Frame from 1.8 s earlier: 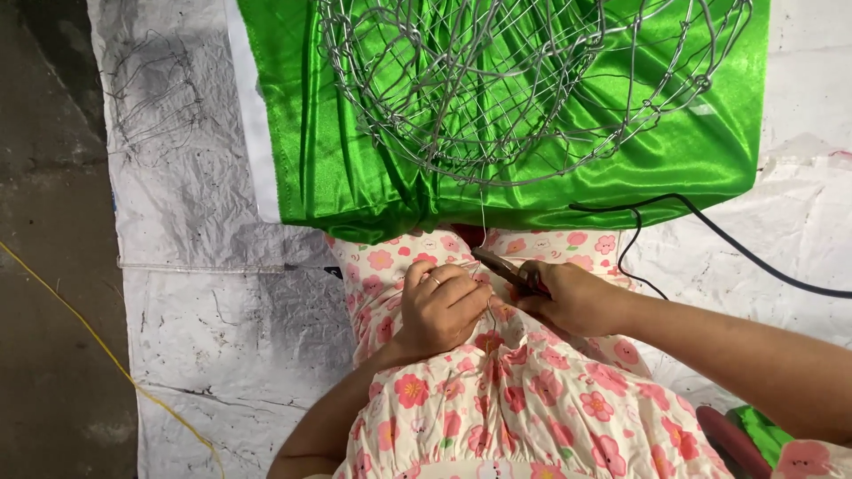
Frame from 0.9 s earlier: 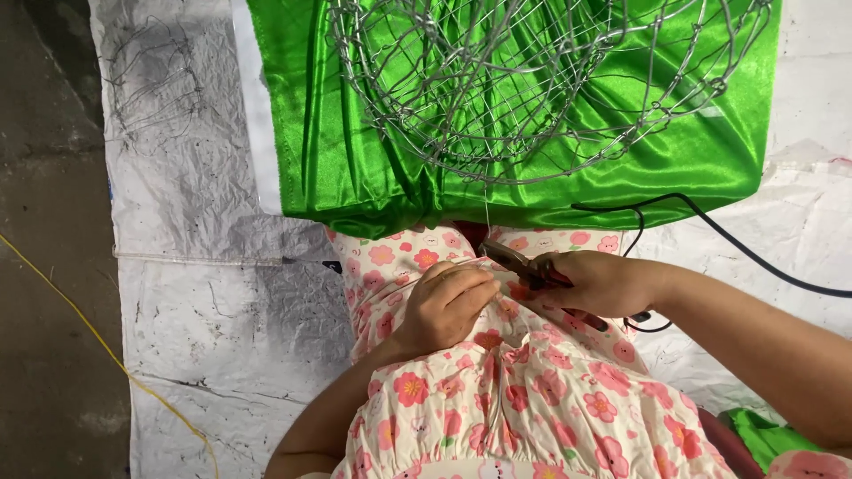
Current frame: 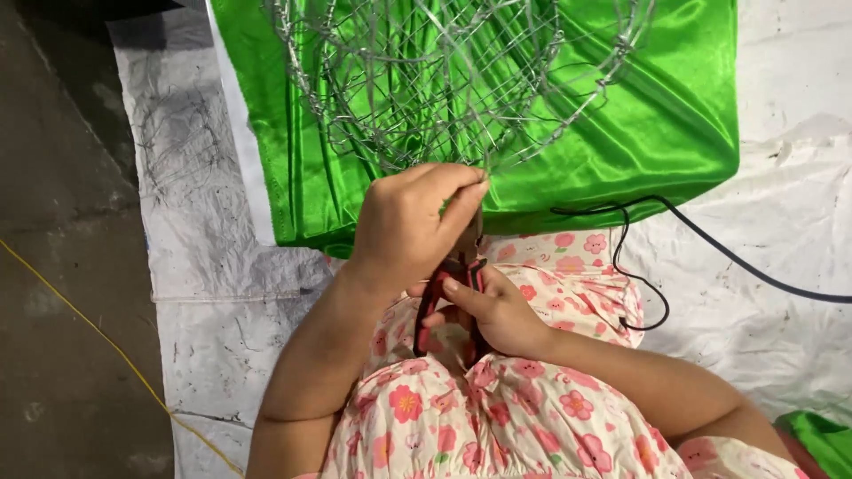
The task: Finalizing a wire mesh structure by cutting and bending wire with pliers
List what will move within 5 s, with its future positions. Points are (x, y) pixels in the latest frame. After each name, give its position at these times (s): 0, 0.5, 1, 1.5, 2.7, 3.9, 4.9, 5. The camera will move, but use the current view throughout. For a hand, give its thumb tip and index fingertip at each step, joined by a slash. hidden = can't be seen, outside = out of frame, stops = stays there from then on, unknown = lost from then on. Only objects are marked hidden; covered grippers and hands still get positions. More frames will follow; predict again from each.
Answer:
length of silver wire: (450, 73) (442, 86) (439, 95) (440, 100) (441, 111) (422, 114) (301, 109) (304, 107)
left hand: (479, 188)/(481, 183) (480, 198)/(477, 201) (467, 210)/(463, 213) (466, 208)/(463, 212) (469, 213)/(463, 218) (471, 232)/(456, 240) (433, 226)/(433, 229) (434, 225)/(436, 229)
right hand: (445, 286)/(432, 263) (442, 280)/(431, 261) (433, 284)/(418, 268) (439, 278)/(422, 263) (425, 292)/(433, 293) (463, 295)/(435, 287) (454, 306)/(446, 320) (464, 306)/(455, 321)

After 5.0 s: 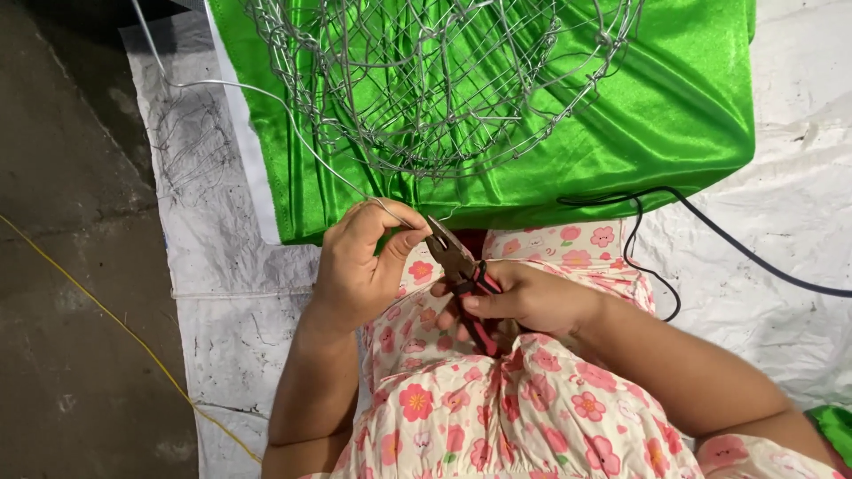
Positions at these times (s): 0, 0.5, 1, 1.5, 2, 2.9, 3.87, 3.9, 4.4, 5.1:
red and black pliers: (463, 277) (477, 284) (494, 279) (496, 286) (491, 289) (502, 301) (514, 287) (514, 286) (509, 294) (506, 298)
length of silver wire: (284, 109) (279, 141) (308, 150) (309, 219) (307, 274) (362, 171) (398, 103) (394, 95) (411, 111) (387, 146)
left hand: (422, 221)/(424, 225) (415, 236)/(424, 231) (481, 223)/(486, 216) (479, 220)/(485, 215) (411, 276)/(414, 252) (434, 273)/(430, 277) (448, 250)/(460, 219) (442, 253)/(454, 214) (436, 247)/(436, 240) (430, 256)/(435, 254)
right hand: (459, 302)/(451, 317) (470, 317)/(485, 344) (494, 317)/(499, 334) (489, 315)/(498, 326) (482, 320)/(484, 313) (502, 330)/(514, 350) (509, 314)/(524, 334) (511, 313)/(525, 334) (507, 321)/(511, 343) (500, 321)/(510, 349)

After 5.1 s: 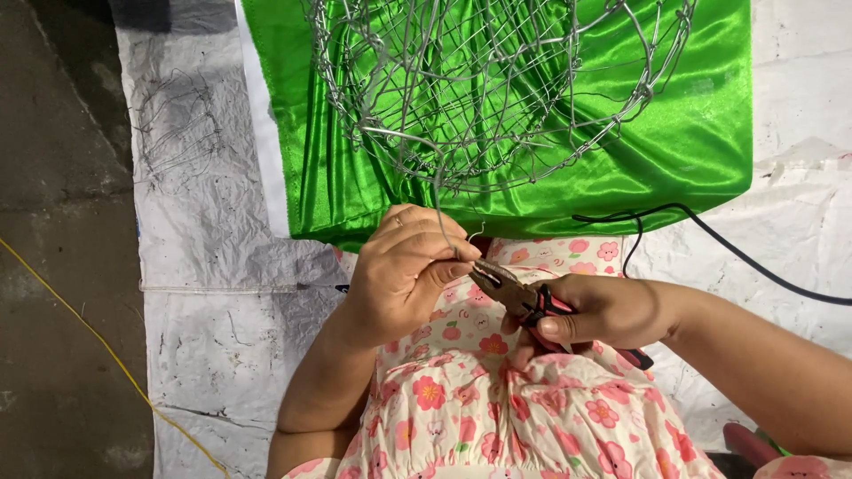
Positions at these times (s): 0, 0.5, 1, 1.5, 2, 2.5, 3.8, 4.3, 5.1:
red and black pliers: (532, 305) (532, 302) (532, 303) (529, 307) (528, 312) (583, 244) (606, 177) (608, 179) (689, 201)
length of silver wire: (433, 146) (421, 150) (425, 153) (441, 157) (464, 150) (449, 176) (523, 47) (491, 75) (469, 63)
left hand: (474, 257)/(477, 256) (473, 259)/(472, 258) (475, 259)/(475, 256) (479, 264)/(479, 260) (478, 262)/(478, 265) (478, 275)/(472, 261) (544, 121)/(515, 96) (528, 137)/(486, 144) (499, 120)/(478, 140)
right hand: (529, 326)/(533, 355) (532, 329)/(537, 354) (524, 317)/(523, 351) (513, 355)/(524, 353) (518, 350)/(521, 361) (580, 277)/(544, 243) (562, 186)/(565, 171) (564, 187)/(571, 181) (625, 205)/(625, 147)

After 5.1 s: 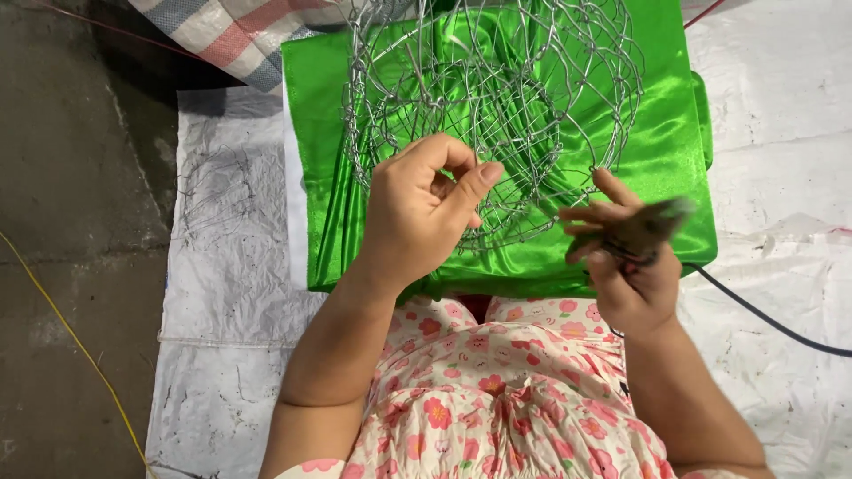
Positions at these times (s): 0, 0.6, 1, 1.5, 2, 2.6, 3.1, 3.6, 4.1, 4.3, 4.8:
red and black pliers: (636, 237) (541, 277) (555, 272) (560, 279) (640, 234) (620, 199) (610, 207) (616, 249) stops
length of silver wire: (474, 133) (507, 159) (511, 151) (506, 144) (508, 137) (500, 145) (528, 134) (518, 106) (542, 90) (541, 117) hidden
left hand: (494, 169)/(479, 185) (517, 200)/(509, 175) (521, 213)/(511, 178) (517, 201)/(506, 143) (523, 209)/(510, 132) (523, 190)/(525, 137) (544, 167)/(549, 111) (540, 143)/(523, 88) (548, 139)/(545, 76) (538, 155)/(527, 103) (528, 128)/(514, 77)
right hand: (593, 245)/(590, 203) (504, 281)/(512, 285) (511, 283)/(520, 285) (531, 299)/(525, 285) (648, 214)/(637, 197) (609, 195)/(629, 180) (600, 200)/(631, 181) (499, 226)/(527, 194) (512, 188)/(524, 175) (519, 195)/(522, 178) (514, 183)/(516, 178)

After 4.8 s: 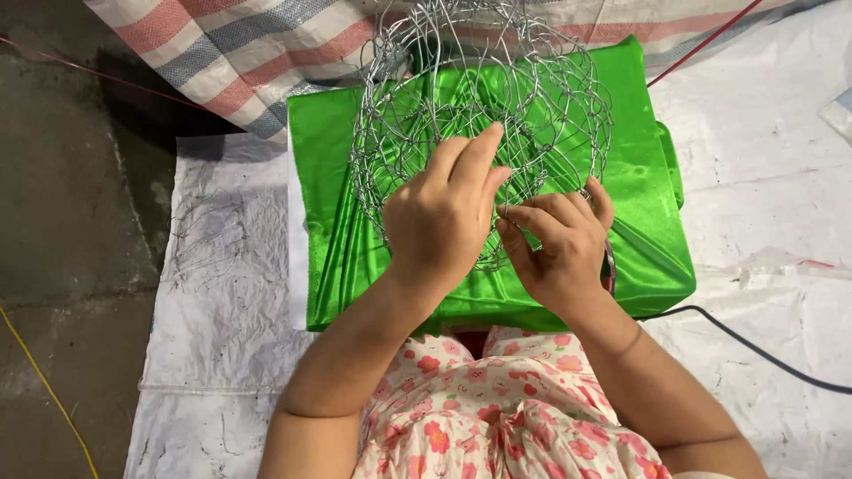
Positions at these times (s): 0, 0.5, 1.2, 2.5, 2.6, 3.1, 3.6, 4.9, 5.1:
wire mesh basket: (481, 136) (484, 139) (486, 142) (465, 159) (462, 161) (449, 159) (450, 161) (445, 167) (441, 157)
left hand: (511, 167)/(497, 125) (503, 175)/(494, 116) (503, 147)/(473, 153) (500, 186)/(462, 165) (495, 186)/(461, 164) (482, 175)/(454, 160) (470, 178)/(449, 160) (470, 214)/(463, 184) (485, 248)/(466, 210)
right hand: (500, 216)/(502, 211) (502, 217)/(502, 215) (497, 216)/(497, 216) (520, 169)/(481, 147) (512, 165)/(477, 141) (487, 158)/(464, 134) (483, 173)/(464, 140) (484, 171)/(485, 147) (464, 177)/(487, 135)

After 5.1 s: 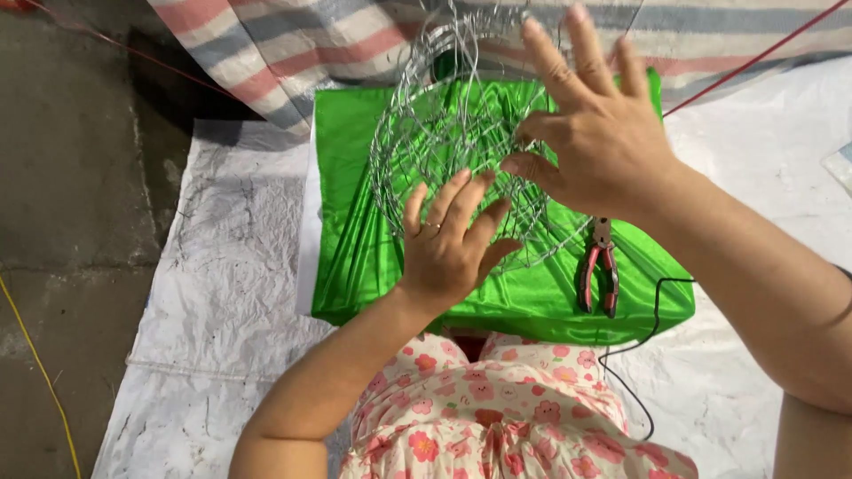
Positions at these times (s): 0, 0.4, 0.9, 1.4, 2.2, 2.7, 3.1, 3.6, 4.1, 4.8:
length of silver wire: (516, 149) (523, 156) (553, 152) (533, 163) (532, 153) (526, 157) (527, 160) (536, 158) stops
wire mesh basket: (486, 144) (486, 142) (494, 141) (507, 144) (510, 147) (510, 151) (508, 155) stops
left hand: (521, 236)/(505, 197) (529, 239)/(512, 180) (515, 231)/(500, 192) (536, 201)/(519, 168) (527, 181)/(507, 172) (517, 162)/(501, 156) (523, 169)/(511, 170) (524, 177)/(512, 154) (522, 178)/(515, 163) (513, 184)/(521, 165)
right hand: (507, 164)/(530, 129) (517, 169)/(542, 127) (572, 147)/(585, 137) (537, 202)/(535, 135) (539, 191)/(535, 155) (528, 198)/(529, 164) (528, 208)/(524, 155) (533, 213)/(543, 153) (528, 225)/(522, 159) (528, 215)/(521, 158)

